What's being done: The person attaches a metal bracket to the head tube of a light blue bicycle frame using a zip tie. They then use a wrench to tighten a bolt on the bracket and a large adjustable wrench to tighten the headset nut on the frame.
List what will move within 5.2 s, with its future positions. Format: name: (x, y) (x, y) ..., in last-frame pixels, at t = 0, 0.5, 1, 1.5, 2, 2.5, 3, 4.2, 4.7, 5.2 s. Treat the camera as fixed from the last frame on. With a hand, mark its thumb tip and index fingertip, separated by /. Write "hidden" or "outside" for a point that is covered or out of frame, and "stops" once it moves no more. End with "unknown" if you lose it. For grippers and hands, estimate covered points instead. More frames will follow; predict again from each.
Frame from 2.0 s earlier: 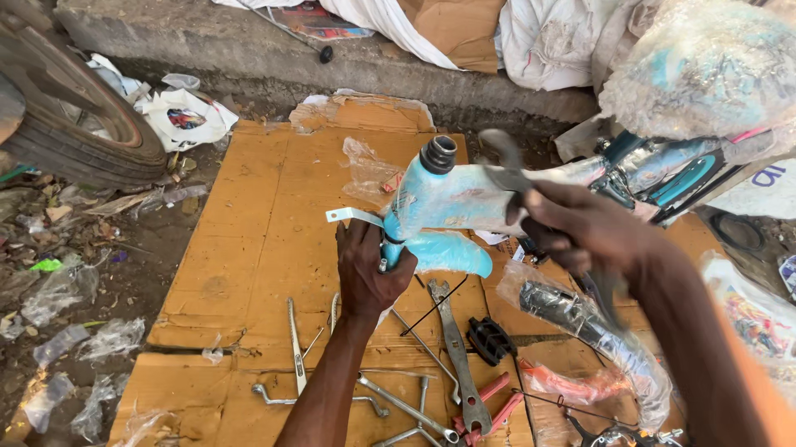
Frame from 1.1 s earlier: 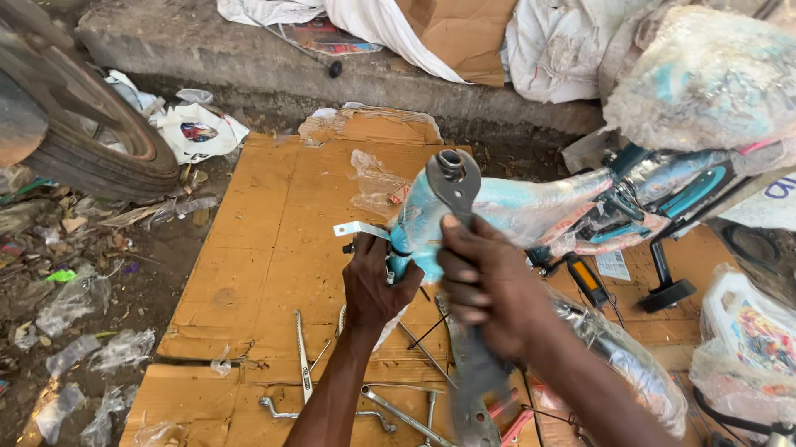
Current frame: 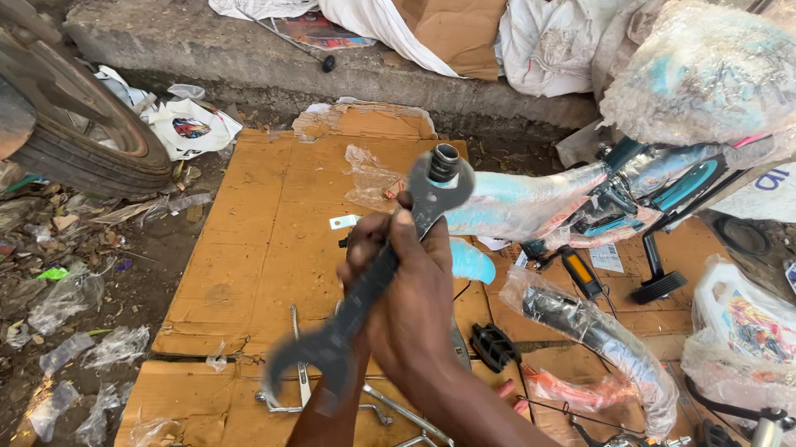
large black double-ended wrench: (371, 279) (403, 284) (499, 261) (470, 307) (365, 266) (392, 287) (487, 259) (366, 273) (374, 274) (550, 191)
left hand: (363, 266)/(374, 249) (408, 253)/(393, 231) (404, 255)/(378, 232) (406, 258)/(391, 243) (362, 248)/(365, 253) (387, 260)/(379, 251) (406, 258)/(378, 237) (359, 240)/(363, 224) (384, 257)/(387, 259) (411, 260)/(391, 234)
right hand: (404, 214)/(397, 202) (430, 198)/(407, 197) (436, 246)/(462, 240) (470, 227)/(452, 240) (411, 196)/(396, 207) (414, 198)/(410, 218) (446, 242)/(462, 231) (410, 209)/(396, 201) (400, 199)/(405, 213) (506, 220)/(529, 207)

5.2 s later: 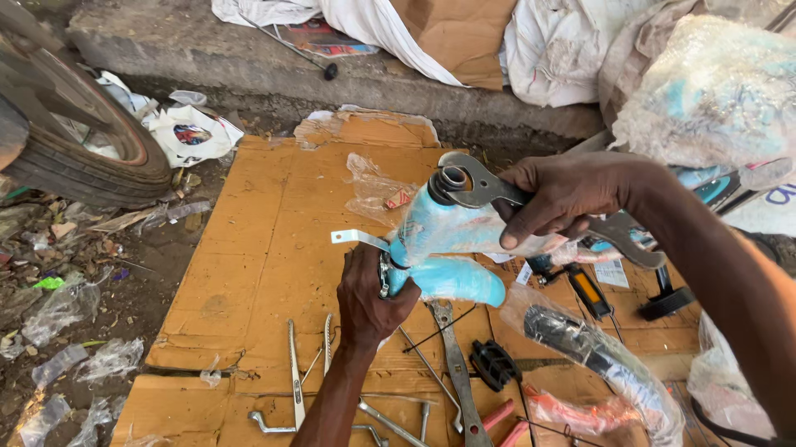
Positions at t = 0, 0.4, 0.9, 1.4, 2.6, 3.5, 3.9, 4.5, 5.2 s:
large black double-ended wrench: (553, 211) (561, 266) (383, 292) (504, 271) (360, 290) (494, 289) (457, 332) (350, 256) (399, 303)
black headset nut: (449, 184) (449, 185) (451, 182) (450, 183) (448, 185) (427, 177) (445, 183) stops
left hand: (409, 277)/(390, 250) (408, 273)/(389, 250) (401, 263)/(384, 261) (409, 275)/(390, 250) (341, 272)/(368, 261) (401, 274)/(371, 251) (406, 276)/(387, 255) (355, 267)/(366, 254) (408, 280)/(383, 256)
right hand: (508, 240)/(532, 227) (544, 225)/(519, 228) (423, 222)/(402, 219) (458, 249)/(477, 259) (406, 222)/(392, 223) (432, 264)/(454, 252) (476, 242)/(453, 253) (409, 208)/(391, 201) (421, 212)/(421, 228)

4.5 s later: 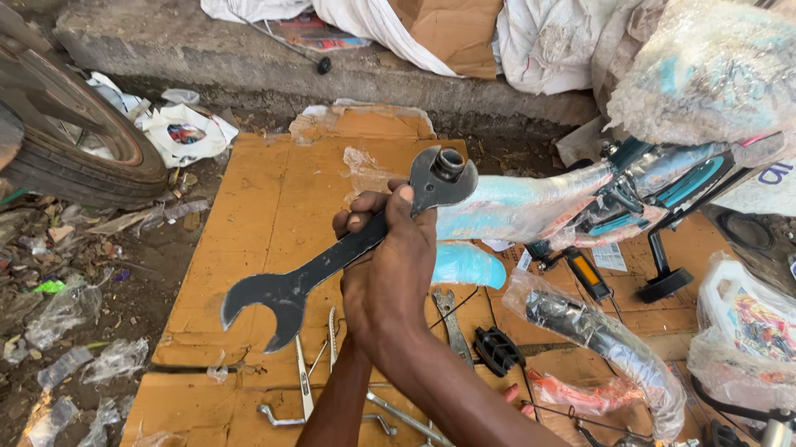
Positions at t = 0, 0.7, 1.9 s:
large black double-ended wrench: (352, 246) (402, 290) (412, 306)
left hand: (357, 259)/(367, 246) (409, 270)/(384, 247) (403, 260)/(381, 241)
right hand: (410, 196)/(391, 190) (422, 200)/(422, 216) (441, 221)/(421, 218)

